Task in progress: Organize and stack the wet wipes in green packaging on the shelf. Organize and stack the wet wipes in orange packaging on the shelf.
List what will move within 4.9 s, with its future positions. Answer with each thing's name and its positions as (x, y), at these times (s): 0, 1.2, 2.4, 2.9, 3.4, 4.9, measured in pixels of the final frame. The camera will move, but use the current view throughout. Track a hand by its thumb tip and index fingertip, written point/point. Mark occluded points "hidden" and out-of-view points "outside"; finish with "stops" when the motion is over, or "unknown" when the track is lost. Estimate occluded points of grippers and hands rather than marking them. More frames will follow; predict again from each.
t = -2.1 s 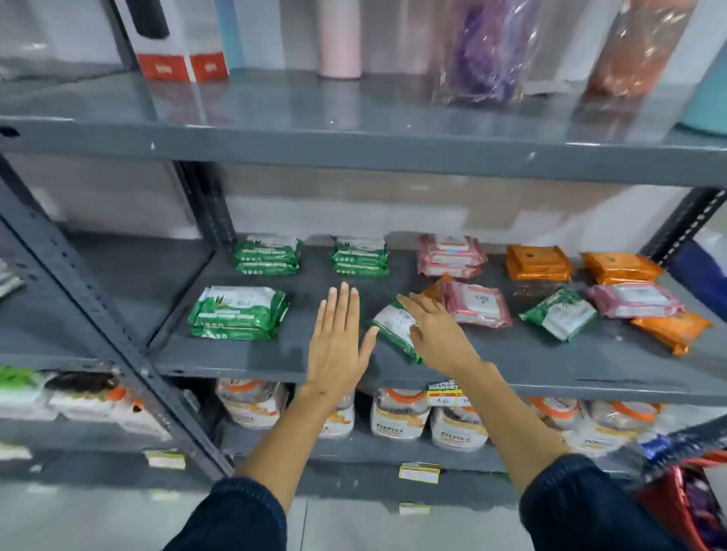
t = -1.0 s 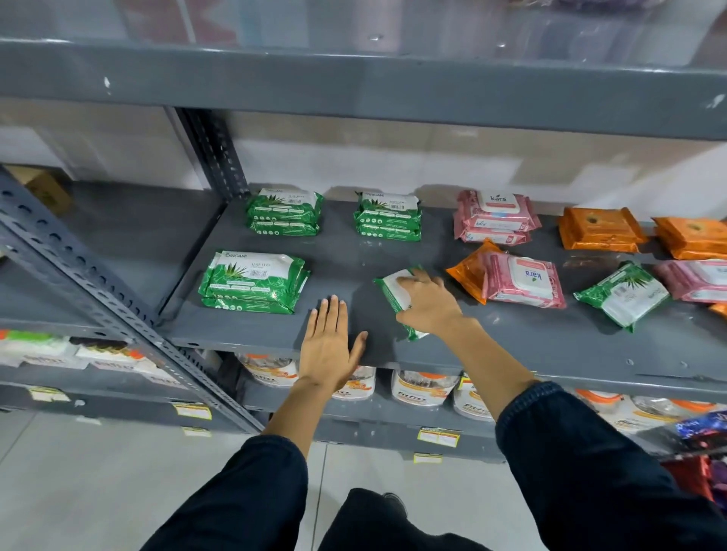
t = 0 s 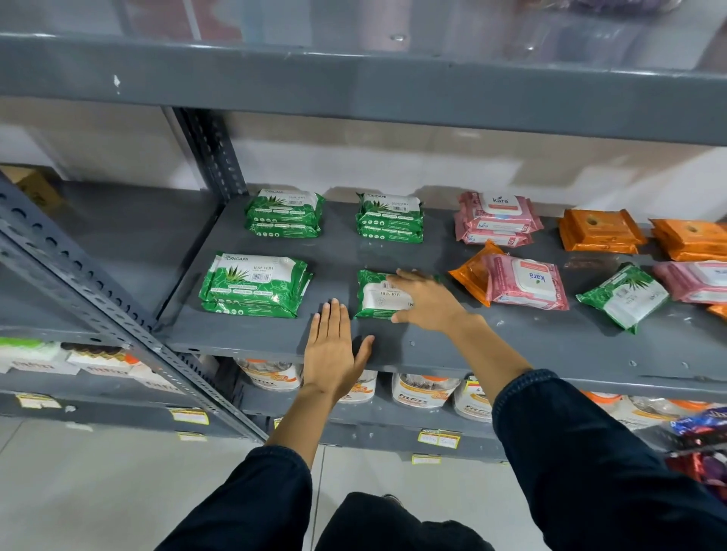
green wet wipes pack: (390, 295) (392, 311) stops
green wet wipes pack: (626, 296) (626, 294) (576, 259) (395, 281) (393, 286) (404, 290)
left hand: (369, 334)/(340, 300) (575, 354)/(538, 335) (519, 354)/(487, 336) (380, 356)/(356, 338) (375, 361)/(354, 340) (521, 346)/(484, 321)
right hand: (392, 319)/(389, 273) (637, 332)/(640, 287) (577, 289)/(598, 228) (401, 311)/(406, 256) (403, 313)/(403, 260) (529, 301)/(517, 246)

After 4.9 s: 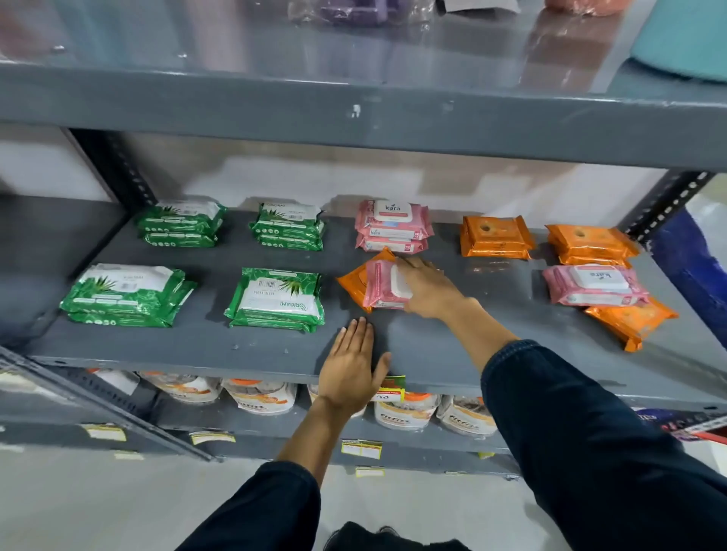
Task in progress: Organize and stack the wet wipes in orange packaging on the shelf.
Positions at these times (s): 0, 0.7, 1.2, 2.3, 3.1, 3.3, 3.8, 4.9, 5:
pink wet wipes pack: (398, 284) (415, 332) (425, 331) stops
orange wet wipes pack: (360, 281) (360, 281) (360, 281) (385, 269) (520, 325) (518, 326) (550, 339) stops
orange wet wipes pack: (634, 319) (634, 319) (634, 319) (634, 319) (634, 319) (634, 319) (634, 319) (655, 342) (654, 343)
left hand: (388, 352)/(366, 328) (393, 372)/(363, 327) (387, 364)/(358, 344) (390, 361)/(359, 336) (406, 360)/(367, 343) stops
right hand: (405, 306)/(396, 252) (426, 351)/(413, 302) (406, 284)/(391, 267) (403, 287)/(387, 240) (522, 342)/(530, 300) (527, 340)/(521, 295) (552, 319)/(563, 284) (635, 356)/(641, 353) (643, 354)/(642, 354)

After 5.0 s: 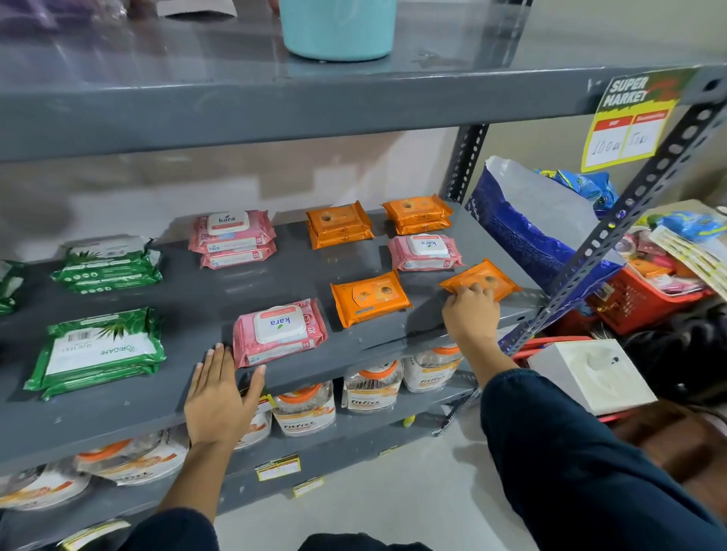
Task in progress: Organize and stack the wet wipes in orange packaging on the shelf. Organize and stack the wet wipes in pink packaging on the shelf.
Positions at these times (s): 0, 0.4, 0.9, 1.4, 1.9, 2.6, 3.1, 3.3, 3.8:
orange wet wipes pack: (480, 281) (470, 289) (461, 295) (431, 268) (365, 288) (373, 290) stops
pink wet wipes pack: (425, 251) (425, 251) (425, 251) (425, 251) (425, 251) (414, 250) (414, 250) (414, 251) (343, 233)
right hand: (461, 292)/(464, 292) (483, 302)/(477, 259) (470, 308)/(455, 268) (425, 294)/(422, 257) (370, 309)/(356, 263) (401, 256)/(422, 219) (425, 261)/(409, 226) (424, 261)/(411, 232) (343, 252)/(338, 217)

